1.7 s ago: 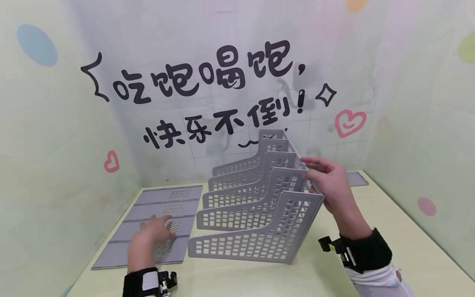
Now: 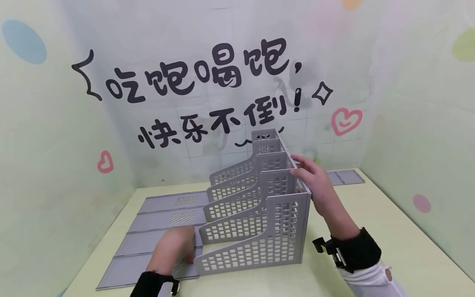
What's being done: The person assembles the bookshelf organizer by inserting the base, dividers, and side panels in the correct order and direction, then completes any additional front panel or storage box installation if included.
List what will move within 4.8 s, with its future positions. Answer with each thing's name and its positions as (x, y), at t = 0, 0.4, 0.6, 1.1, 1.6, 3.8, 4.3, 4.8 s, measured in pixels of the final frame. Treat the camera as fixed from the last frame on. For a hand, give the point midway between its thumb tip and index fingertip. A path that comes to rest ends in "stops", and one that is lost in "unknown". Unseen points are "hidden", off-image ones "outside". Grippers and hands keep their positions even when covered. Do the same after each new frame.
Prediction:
left hand: (184, 253) (189, 248) (198, 240) (196, 241) (193, 243) (194, 219) (195, 214) (198, 217)

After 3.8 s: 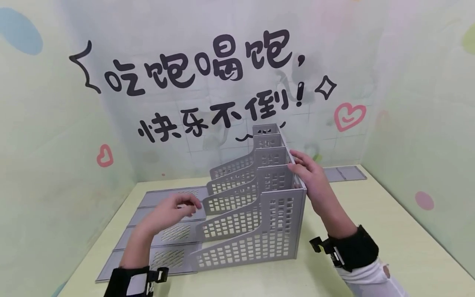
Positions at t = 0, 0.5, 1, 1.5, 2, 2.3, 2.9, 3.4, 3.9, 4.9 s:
left hand: (194, 214) (195, 209) (198, 212) (197, 214) (198, 214) (198, 215) (200, 193) (199, 196) (196, 177) (200, 173)

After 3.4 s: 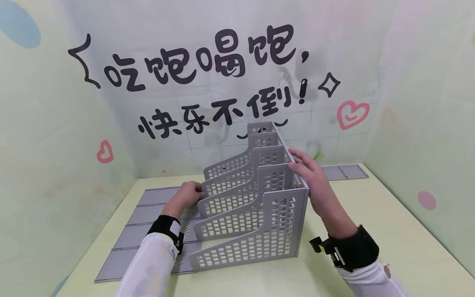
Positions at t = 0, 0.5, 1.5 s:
left hand: (199, 194) (197, 175) (201, 170)

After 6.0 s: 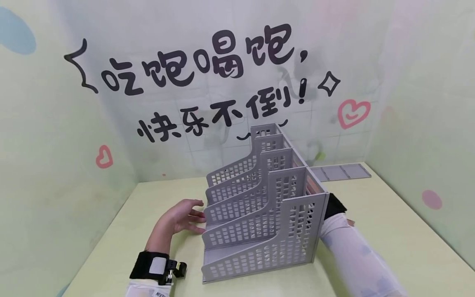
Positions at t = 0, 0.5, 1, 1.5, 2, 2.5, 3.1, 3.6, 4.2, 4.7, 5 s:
gray slotted organizer frame with dividers: (263, 210) (264, 210) (238, 202) (244, 213) (244, 214) (245, 214) (245, 216) (246, 214) hidden hidden hidden
large gray back panel with vents: (236, 239) (236, 236) (173, 196) (199, 193) (198, 194) (199, 194) (198, 195) (200, 195) hidden hidden hidden
narrow gray front panel: (334, 173) (334, 173) (334, 173) (334, 173) (334, 173) (334, 173) (334, 173) (325, 178) (336, 187) (331, 220) (334, 218)
left hand: (197, 204) (199, 214) (167, 162) (196, 145) (204, 134) (213, 131) (215, 137) (218, 140) unknown

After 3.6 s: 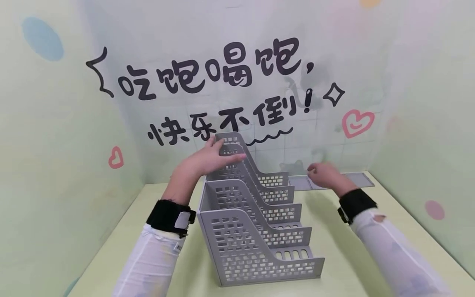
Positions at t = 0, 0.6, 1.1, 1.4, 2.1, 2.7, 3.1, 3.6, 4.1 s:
narrow gray front panel: (331, 181) (341, 191) (337, 222) (339, 221) (321, 208) (310, 206) (308, 205) stops
right hand: (300, 172) (319, 200) (332, 218) (331, 207) (311, 188) (298, 186) (296, 186) (294, 187) (293, 179)

